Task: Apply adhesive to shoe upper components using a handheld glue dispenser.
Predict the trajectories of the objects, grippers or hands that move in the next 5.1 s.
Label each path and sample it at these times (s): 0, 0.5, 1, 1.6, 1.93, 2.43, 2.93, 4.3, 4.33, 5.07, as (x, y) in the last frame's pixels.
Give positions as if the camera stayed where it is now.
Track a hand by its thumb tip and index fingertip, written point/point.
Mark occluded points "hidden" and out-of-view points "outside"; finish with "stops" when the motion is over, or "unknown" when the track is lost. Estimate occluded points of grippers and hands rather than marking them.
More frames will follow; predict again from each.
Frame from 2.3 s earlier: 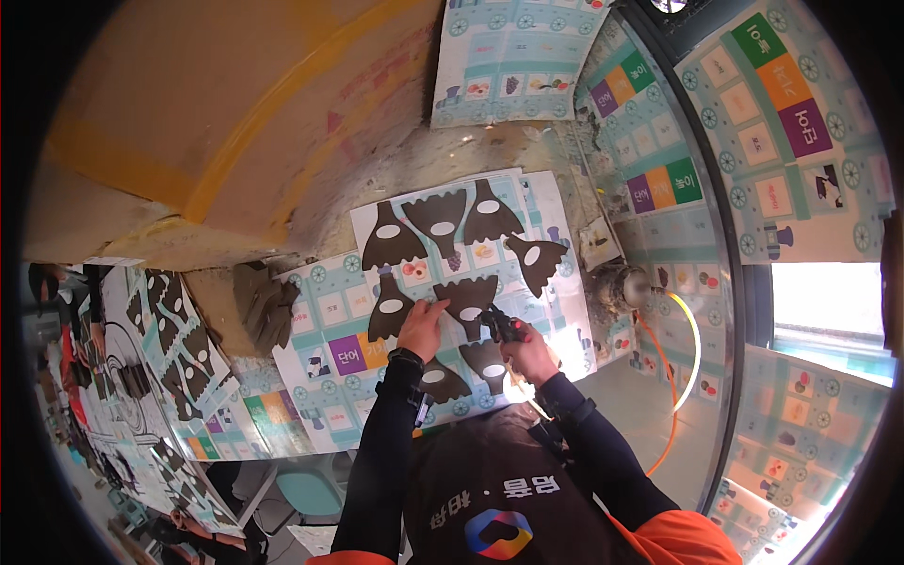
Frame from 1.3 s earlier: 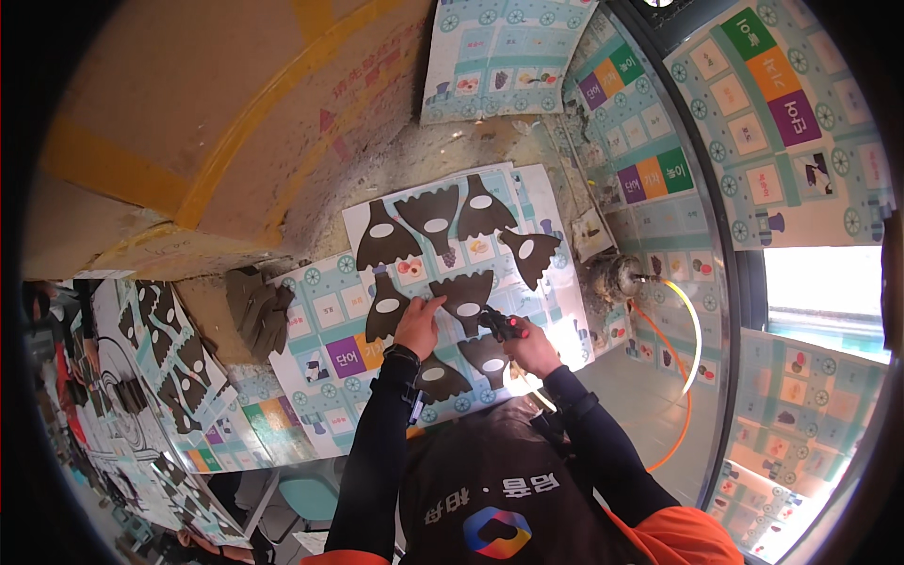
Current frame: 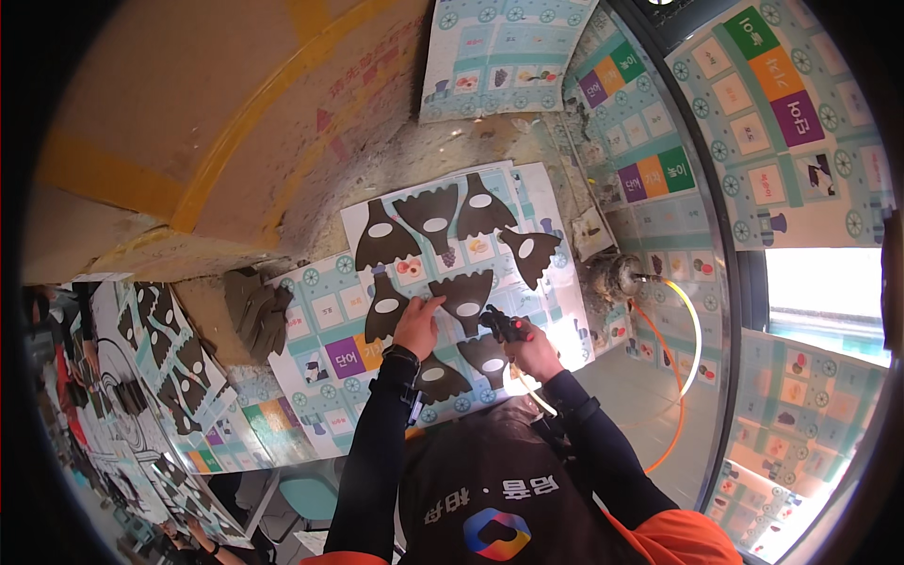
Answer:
black glue spray gun: (500, 325) (504, 325) (502, 321) (536, 321) (603, 314) (615, 320) (555, 282) (538, 278) (538, 277) (551, 276)
dark scalloped shoe upper piece: (531, 254) (531, 254) (531, 254) (531, 254) (533, 253) (526, 261) (521, 282) stops
left hand: (431, 322)/(442, 299) (431, 322)/(442, 300) (432, 319)/(443, 297) (449, 310)/(447, 294) (531, 283)/(501, 281) (510, 282)/(487, 282) (491, 310)/(489, 299) stops
right hand: (508, 346)/(504, 331) (512, 348)/(510, 327) (511, 340)/(509, 325) (541, 347)/(534, 327) (612, 343)/(598, 321) (623, 341)/(610, 320) (561, 307)/(552, 293) (551, 297)/(541, 287) (550, 297)/(541, 286) (558, 296)/(552, 287)

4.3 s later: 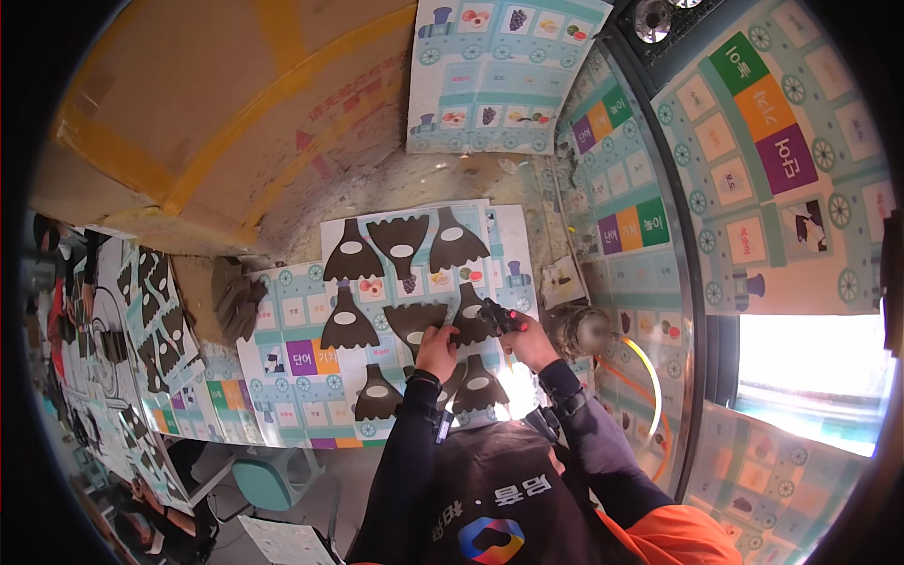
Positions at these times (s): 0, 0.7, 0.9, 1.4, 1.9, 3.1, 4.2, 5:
black glue spray gun: (499, 318) (512, 319) (504, 324) (511, 320) (522, 346) hidden (560, 438) (385, 328)
dark scalloped shoe upper piece: (472, 318) (475, 318) (475, 317) (473, 319) (458, 298) hidden (490, 316) (490, 316)
left hand: (452, 346)/(456, 333) (451, 345)/(455, 333) (451, 344)/(455, 332) (450, 347)/(453, 335) (419, 326)/(420, 317) (558, 385)/(562, 380) (383, 398)/(380, 387) (348, 337)/(341, 336)
right hand: (507, 339)/(500, 328) (515, 340)/(512, 330) (508, 342)/(503, 335) (516, 341)/(513, 325) (511, 370)/(504, 349) (557, 392)/(553, 385) (544, 455)/(546, 438) (381, 356)/(389, 337)

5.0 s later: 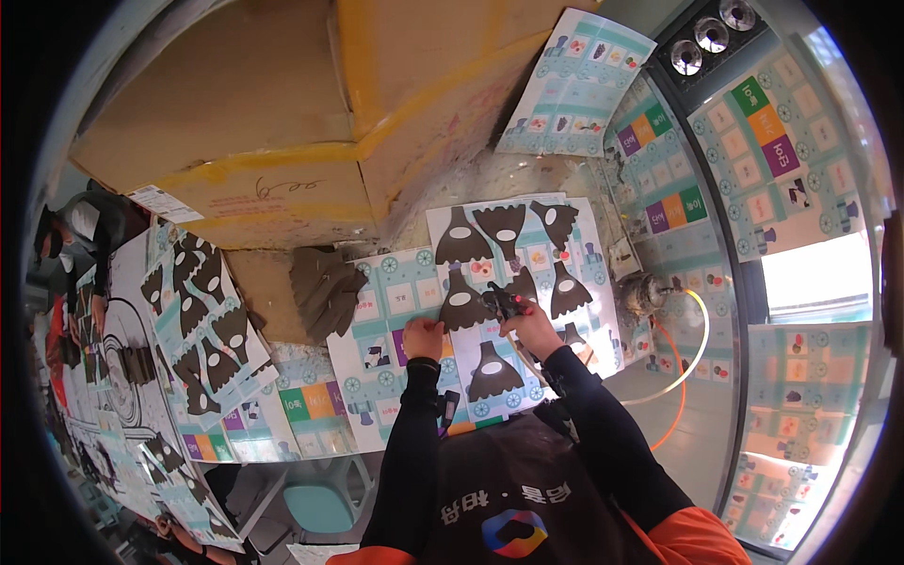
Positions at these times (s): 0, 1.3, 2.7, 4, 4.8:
black glue spray gun: (503, 302) (500, 302) (497, 296) (524, 269) (490, 249)
left hand: (440, 325)/(432, 325) (446, 328)/(438, 330) (444, 328)/(435, 332) (457, 272)/(440, 269) (454, 282)/(436, 279)
right hand: (504, 327)/(503, 312) (503, 319)/(501, 304) (502, 321)/(499, 310) (519, 290)/(517, 273) (491, 266)/(489, 254)

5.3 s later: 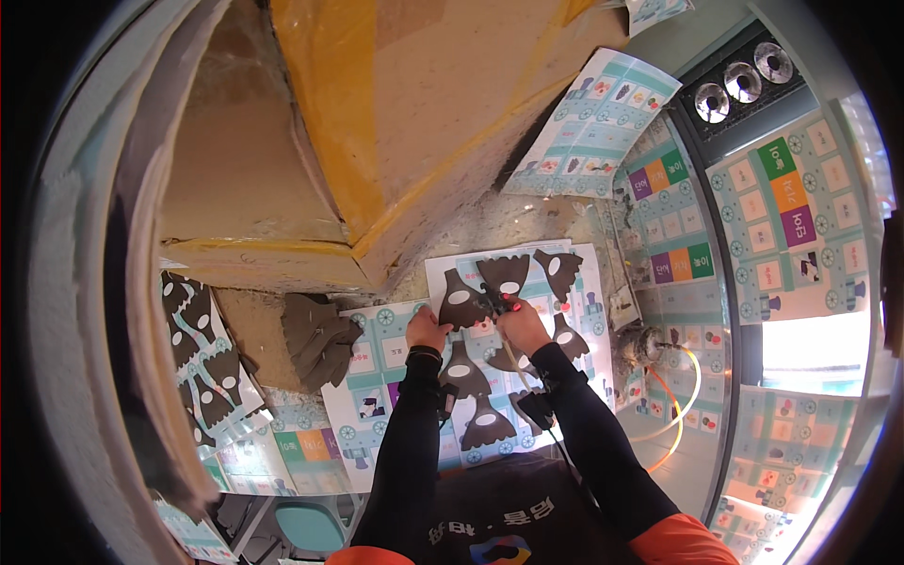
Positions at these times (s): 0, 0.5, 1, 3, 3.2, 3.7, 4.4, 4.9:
black glue spray gun: (499, 301) (490, 307) (488, 310) (543, 288) (540, 286) (544, 288) stops
dark scalloped shoe upper piece: (462, 304) (459, 304) (460, 304) (407, 332) stops
dark scalloped shoe upper piece: (504, 274) (504, 274) (504, 274) (554, 280) (554, 278) (555, 278) stops
left hand: (452, 328)/(433, 324) (450, 328)/(432, 324) (451, 328)/(432, 323) (485, 310)/(491, 289) stops
right hand: (503, 325)/(499, 315) (494, 327)/(488, 315) (490, 326)/(485, 316) (550, 305)/(543, 301) (547, 300)/(540, 296) (551, 306)/(543, 301) stops

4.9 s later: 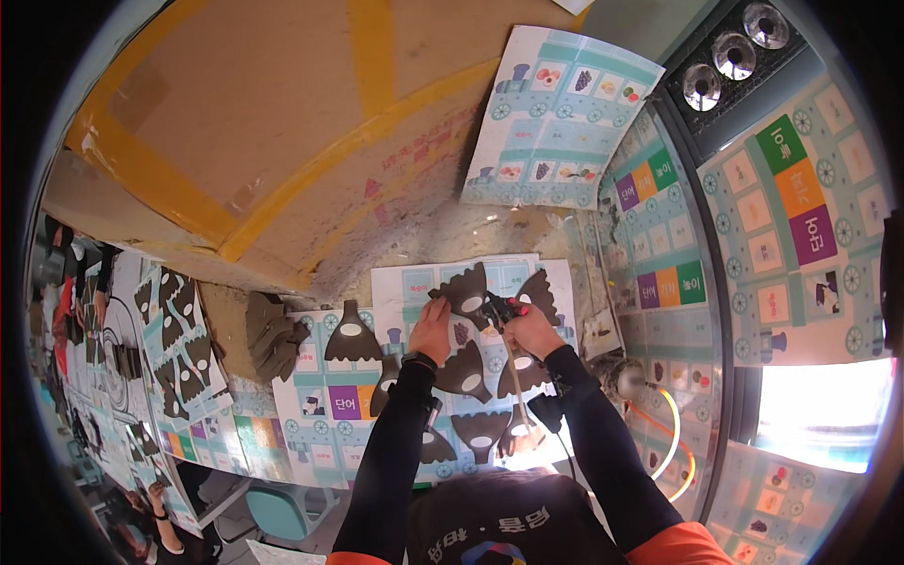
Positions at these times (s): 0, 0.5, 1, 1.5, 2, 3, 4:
black glue spray gun: (501, 309) (495, 315) (552, 311) stops
dark scalloped shoe upper piece: (465, 292) (461, 292) (462, 295) (414, 320) stops
left hand: (440, 330)/(448, 305) (439, 330)/(445, 304) (448, 328)/(453, 306) (498, 340)/(503, 322) stops
right hand: (505, 325)/(503, 322) (509, 337)/(505, 329) (551, 330)/(546, 324) (556, 327)/(550, 319) (551, 324)/(548, 320) (559, 324)/(554, 315) (556, 325)/(551, 324)

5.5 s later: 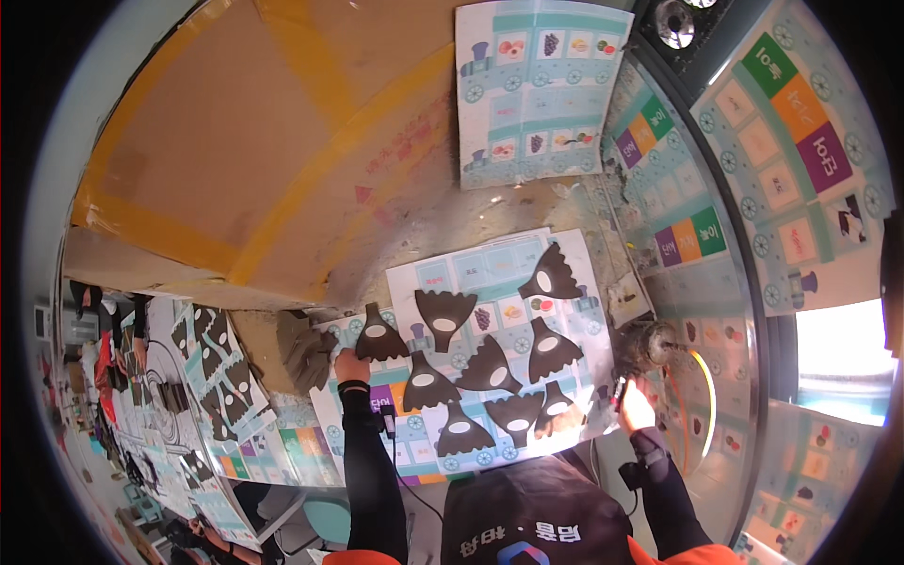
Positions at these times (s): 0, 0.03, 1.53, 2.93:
printed backing sheet: (494, 353) (494, 353) (491, 353) (365, 506)
dark scalloped shoe upper piece: (377, 338) (378, 337) (479, 280) (301, 465)
dark scalloped shoe upper piece: (444, 314) (444, 314) (425, 314) (304, 500)
dark scalloped shoe upper piece: (551, 277) (551, 277) (546, 270) (327, 409)
dark scalloped shoe upper piece: (427, 386) (427, 386) (426, 381) (343, 541)
dark scalloped shoe upper piece: (489, 369) (489, 369) (492, 370) (363, 526)
dark scalloped shoe upper piece: (551, 350) (551, 350) (547, 343) (392, 469)
dark scalloped shoe upper piece: (462, 434) (462, 434) (458, 425) (400, 549)
dark scalloped shoe upper piece: (516, 415) (516, 415) (513, 411) (422, 528)
dark scalloped shoe upper piece: (558, 411) (558, 411) (556, 407) (455, 505)
left hand: (370, 358)/(352, 353) (366, 358)/(351, 354) (383, 409)/(377, 401) outside/(402, 557)
right hand: (621, 400)/(632, 378) (619, 400)/(630, 378) (576, 379)/(577, 371) (445, 474)/(434, 455)

